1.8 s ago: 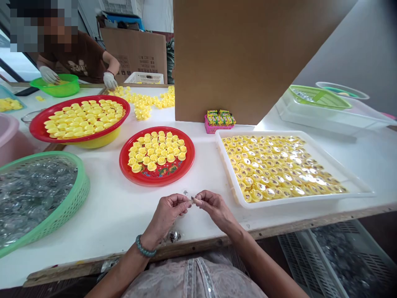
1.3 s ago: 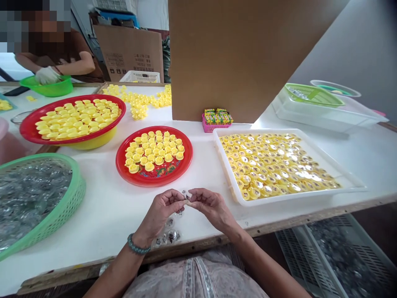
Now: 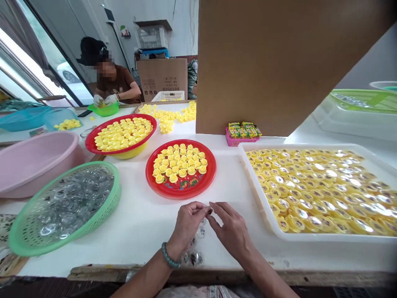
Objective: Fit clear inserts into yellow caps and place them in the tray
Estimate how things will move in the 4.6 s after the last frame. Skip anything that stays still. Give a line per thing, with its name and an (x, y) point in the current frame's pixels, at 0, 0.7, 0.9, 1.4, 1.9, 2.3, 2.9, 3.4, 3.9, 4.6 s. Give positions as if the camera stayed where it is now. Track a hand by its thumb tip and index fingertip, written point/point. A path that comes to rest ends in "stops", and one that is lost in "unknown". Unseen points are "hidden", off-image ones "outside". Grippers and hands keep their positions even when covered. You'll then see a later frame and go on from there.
yellow plastic cap: (174, 178) (174, 177) (178, 177) (220, 218) (222, 222) (221, 222) (222, 222) (223, 222) stops
clear printed insert: (209, 209) (222, 219) (227, 224) (237, 232) (236, 230) (235, 227) (224, 221) stops
left hand: (208, 205)/(209, 208) (178, 179)/(173, 176) (182, 179)/(177, 177) (227, 226)/(219, 219) (217, 221)/(234, 221) (221, 226)/(223, 221) (217, 221)/(225, 221) (217, 220)/(224, 223) (226, 220)/(223, 220) (225, 219)/(225, 220)
right hand: (210, 214)/(207, 205) (222, 224)/(222, 213) (227, 228)/(227, 217) (238, 236)/(237, 227) (236, 235)/(236, 226) (234, 233)/(233, 223) (226, 226)/(222, 220) (227, 224)/(225, 225) (226, 224)/(227, 228) (229, 226)/(230, 228)

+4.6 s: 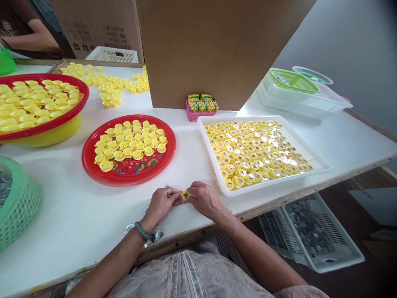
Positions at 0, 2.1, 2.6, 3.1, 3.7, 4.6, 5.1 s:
yellow plastic cap: (185, 195) (301, 143) (295, 151) hidden hidden hidden hidden
yellow plastic cap: (149, 151) (149, 151) (149, 151) (149, 151) (149, 151) (152, 154) (174, 184)
clear printed insert: (185, 195) (301, 143) (295, 150) hidden hidden hidden hidden
clear printed insert: (167, 186) (167, 186) (167, 186) (167, 186) (166, 187) (177, 181) (186, 186)
right hand: (188, 197)/(189, 198) (301, 146)/(297, 145) (292, 152)/(293, 151) (296, 143)/(292, 137) (169, 194)/(166, 194) (177, 180)/(178, 182) (188, 189)/(188, 187)

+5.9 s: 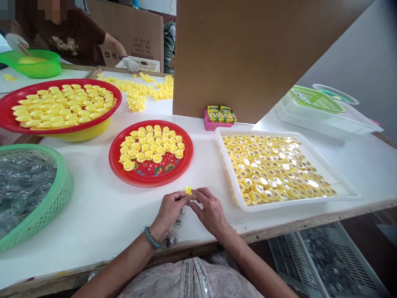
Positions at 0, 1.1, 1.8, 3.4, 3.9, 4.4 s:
yellow plastic cap: (189, 191) (188, 194) (191, 195) (309, 165) (323, 178) hidden
clear printed insert: (191, 195) (188, 193) (190, 194) (317, 165) (327, 177) hidden
left hand: (192, 194)/(195, 197) (186, 190)/(191, 185) (187, 192)/(193, 186) unknown
right hand: (191, 202)/(189, 193) (194, 193)/(189, 193) (193, 197)/(188, 194) (323, 168)/(321, 161) (322, 181)/(324, 180) (335, 171)/(329, 165)

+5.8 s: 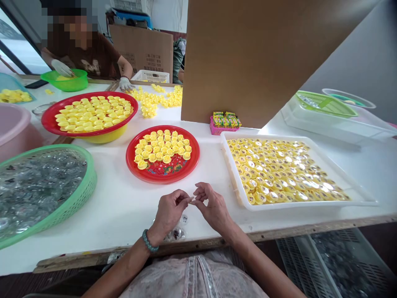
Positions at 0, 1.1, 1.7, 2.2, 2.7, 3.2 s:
yellow plastic cap: (167, 159) (168, 158) (192, 183) (194, 195) (198, 195) (201, 195)
clear printed insert: (193, 199) (202, 195) (209, 196) (207, 198) (205, 195) (203, 195)
left hand: (191, 198)/(191, 201) (171, 160)/(170, 158) (195, 183)/(194, 178) (195, 199)/(196, 190) (192, 196)/(198, 191) (196, 195)/(200, 191)
right hand: (194, 201)/(195, 187) (200, 198)/(198, 189) (208, 201)/(208, 193) (208, 205)/(207, 194) (204, 201)/(204, 192) (205, 199)/(200, 193)

